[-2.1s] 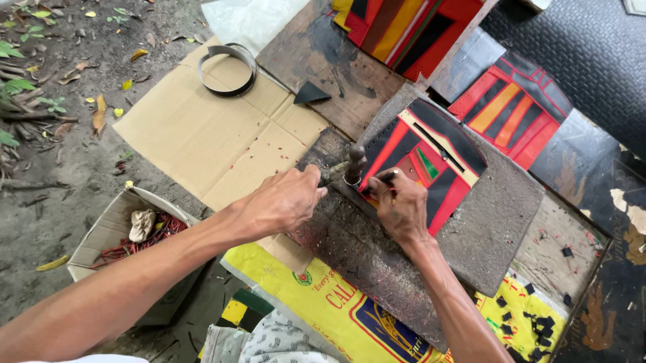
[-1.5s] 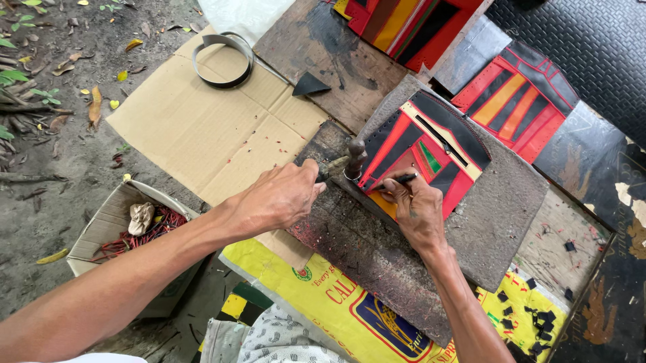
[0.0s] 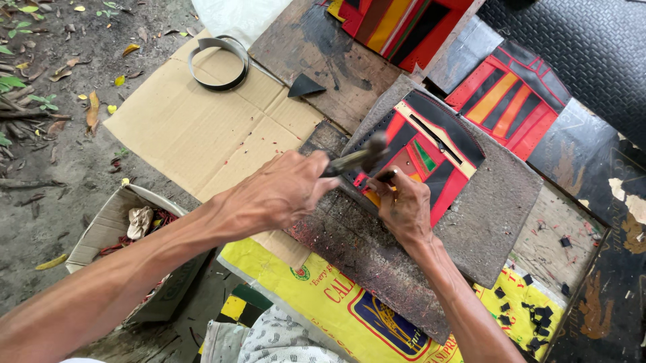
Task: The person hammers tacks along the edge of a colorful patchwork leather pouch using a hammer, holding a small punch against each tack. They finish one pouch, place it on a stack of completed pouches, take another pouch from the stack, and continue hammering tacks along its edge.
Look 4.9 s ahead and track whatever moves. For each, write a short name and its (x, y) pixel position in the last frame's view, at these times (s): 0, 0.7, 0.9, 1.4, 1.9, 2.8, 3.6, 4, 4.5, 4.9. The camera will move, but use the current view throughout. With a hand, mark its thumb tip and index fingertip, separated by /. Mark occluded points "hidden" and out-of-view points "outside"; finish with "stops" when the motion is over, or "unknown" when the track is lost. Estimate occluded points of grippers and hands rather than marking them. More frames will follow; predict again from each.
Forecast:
ball-peen hammer with wooden handle: (337, 166) (370, 164) (383, 162) (377, 165) (339, 153) (312, 118) (301, 100) (307, 139) (335, 157) (353, 142)
small dark metal punch: (381, 178) (379, 181) (385, 179) (382, 181) (381, 181) (461, 172) (369, 167) (370, 169) (363, 171) (365, 175)
patchwork leather pouch with green triangle and zipper slot: (420, 159) (420, 159) (420, 159) (420, 159) (420, 159) (387, 134) (390, 149) stops
left hand: (332, 183)/(313, 180) (369, 178)/(342, 175) (373, 178)/(350, 171) (375, 177)/(351, 173) (337, 175)/(314, 172) (332, 142)/(313, 127) (319, 113)/(299, 111) (317, 151)/(294, 153) (329, 177)/(311, 170) (341, 176)/(318, 166)
right hand: (374, 178)/(378, 178) (375, 184)/(376, 180) (376, 183)/(378, 179) (371, 184)/(379, 183) (372, 184)/(380, 185) (460, 164)/(455, 169) (361, 167)/(364, 168) (360, 169)/(363, 172) (355, 171)/(358, 169) (356, 175)/(359, 172)

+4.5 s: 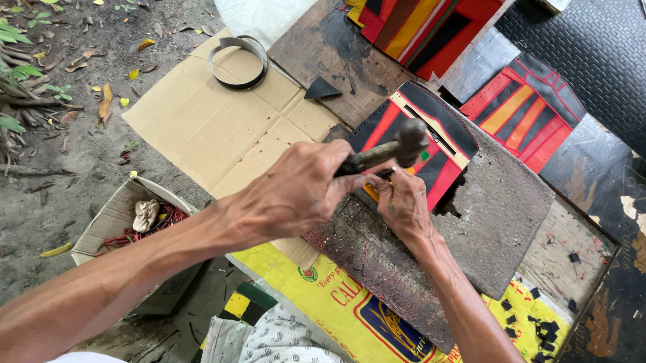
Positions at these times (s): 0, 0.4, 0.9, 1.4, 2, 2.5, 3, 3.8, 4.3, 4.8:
ball-peen hammer with wooden handle: (361, 160) (383, 147) (416, 111) (336, 172) (335, 174) (344, 168) (407, 152) (341, 178) stops
small dark metal punch: (382, 175) (383, 180) (385, 180) (392, 178) (391, 181) (387, 181) (391, 183) (401, 185) (398, 187) (395, 189)
left hand: (355, 180)/(337, 172) (369, 180)/(347, 169) (408, 163)/(377, 153) (334, 189)/(313, 186) (331, 188)/(310, 185) (341, 183)/(319, 177) (400, 173)/(371, 168) (337, 196)/(317, 189) stops
right hand: (373, 176)/(376, 173) (375, 179)/(377, 176) (375, 181)/(379, 176) (379, 173)/(388, 179) (389, 180)/(385, 180) (379, 183)/(383, 182) (381, 184)/(384, 183) (396, 180)/(395, 183) (399, 187)/(393, 186) (391, 188)/(388, 187)

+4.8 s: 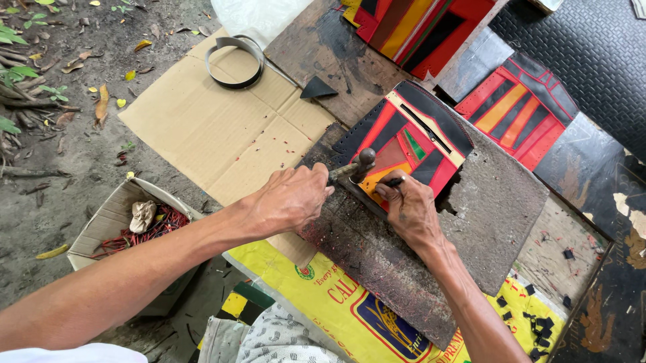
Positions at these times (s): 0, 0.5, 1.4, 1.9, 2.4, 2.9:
ball-peen hammer with wooden handle: (335, 174) (336, 174) (376, 171) (358, 174) (360, 183) (357, 180)
small dark metal punch: (390, 185) (392, 184) (386, 185) (390, 185) (417, 192) (402, 189)
left hand: (332, 192)/(311, 186) (331, 190)/(312, 187) (375, 184)/(351, 176) (353, 189)/(329, 180) (343, 196)/(337, 190) (338, 194)/(332, 186)
right hand: (386, 184)/(383, 183) (386, 186)/(387, 187) (379, 187)/(384, 185) (386, 187)/(389, 181) (410, 191)/(407, 192) (400, 190)/(396, 190)

